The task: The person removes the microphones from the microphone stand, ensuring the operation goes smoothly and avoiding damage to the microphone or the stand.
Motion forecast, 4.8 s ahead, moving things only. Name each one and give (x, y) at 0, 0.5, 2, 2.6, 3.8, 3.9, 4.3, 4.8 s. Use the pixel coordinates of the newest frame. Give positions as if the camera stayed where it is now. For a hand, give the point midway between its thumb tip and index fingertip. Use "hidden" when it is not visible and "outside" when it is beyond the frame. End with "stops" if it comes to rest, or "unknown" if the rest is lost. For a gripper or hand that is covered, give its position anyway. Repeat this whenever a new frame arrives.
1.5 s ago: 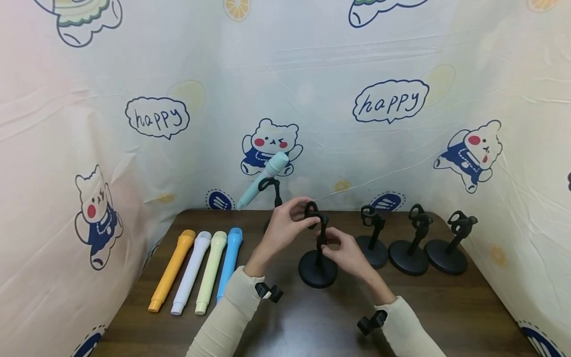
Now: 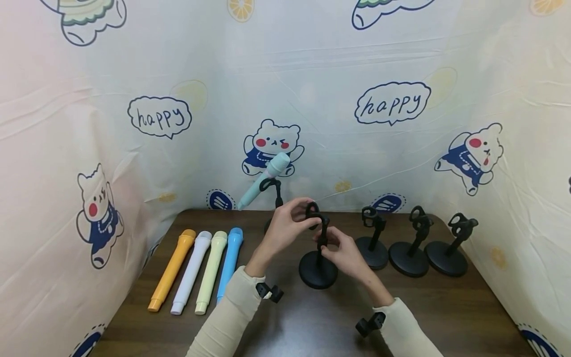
left hand: (309, 211) (309, 213) (307, 224) stops

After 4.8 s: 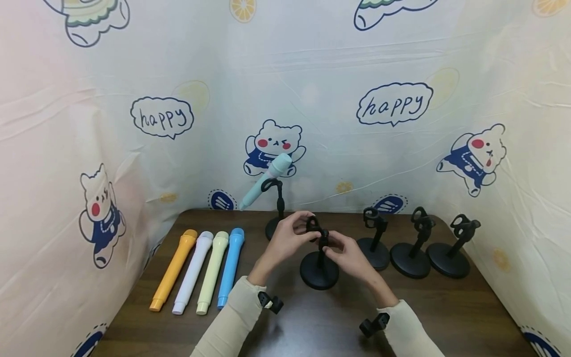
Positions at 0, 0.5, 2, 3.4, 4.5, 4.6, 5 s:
left hand: (308, 225) (309, 225) (309, 226) (308, 223) (271, 205) (272, 204) (275, 202)

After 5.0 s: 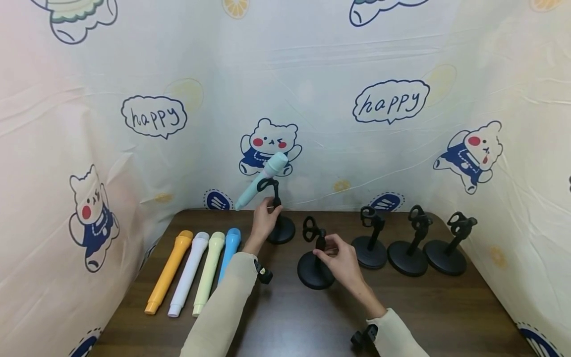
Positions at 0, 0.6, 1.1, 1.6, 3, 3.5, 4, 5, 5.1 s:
black microphone stand: (317, 256) (317, 258) (327, 259) (340, 261) (386, 266) (404, 268) (426, 271) (455, 281) (455, 281)
black microphone stand: (278, 213) (278, 214) (279, 217) (281, 223) (305, 248) (310, 254) (317, 260) stops
light teal microphone: (262, 178) (263, 179) (264, 183) (266, 187) (290, 208) (298, 215) (306, 222) stops
left hand: (271, 201) (272, 202) (273, 204) (275, 210) (299, 233) (307, 240) (312, 246) stops
right hand: (310, 248) (310, 249) (321, 250) (333, 250) (385, 255) (403, 255) (428, 257) (463, 269) (463, 267)

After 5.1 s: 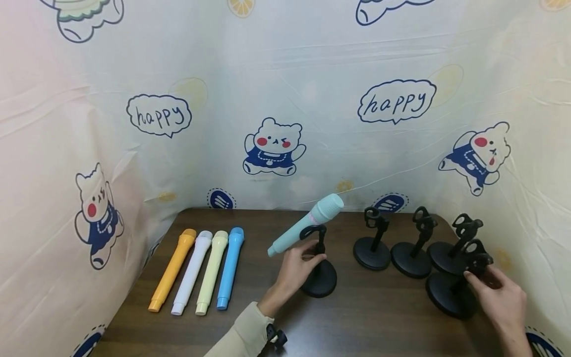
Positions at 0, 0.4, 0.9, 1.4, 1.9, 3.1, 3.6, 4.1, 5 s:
light teal microphone: (308, 223) (308, 223) (307, 222) (311, 219) (313, 218) (308, 228) (309, 228) (309, 224) (292, 181)
left hand: (316, 249) (313, 249) (296, 239) (313, 220) (315, 218) (304, 222) (305, 218) (303, 210) (282, 157)
right hand: (468, 270) (465, 272) (480, 265) (348, 252) (310, 248) stops

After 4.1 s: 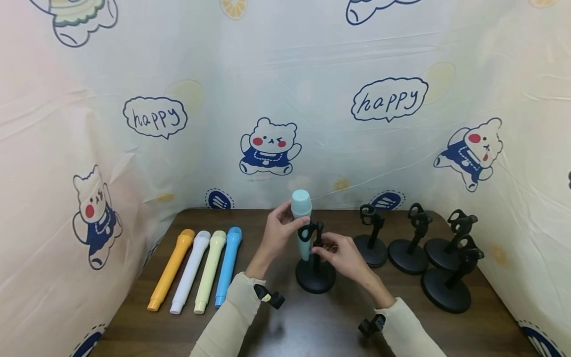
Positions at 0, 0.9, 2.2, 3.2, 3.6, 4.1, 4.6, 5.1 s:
light teal microphone: (303, 222) (283, 179) (249, 241) (252, 249) (252, 249) (246, 255) stops
left hand: (297, 209) (274, 156) (245, 217) (245, 239) (244, 239) (289, 223) (302, 224) (301, 224)

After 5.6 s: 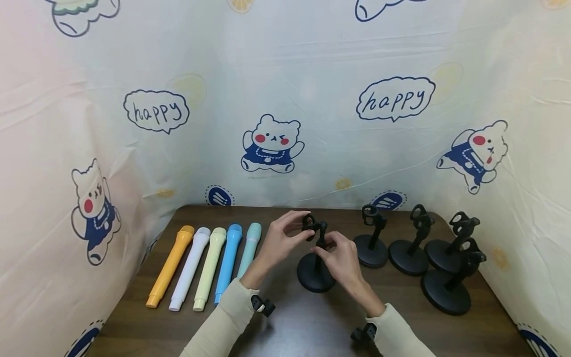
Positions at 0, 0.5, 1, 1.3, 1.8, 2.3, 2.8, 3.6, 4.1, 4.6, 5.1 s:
left hand: (304, 223) (304, 222) (303, 221) (303, 222) (303, 222) (303, 223) (303, 233) stops

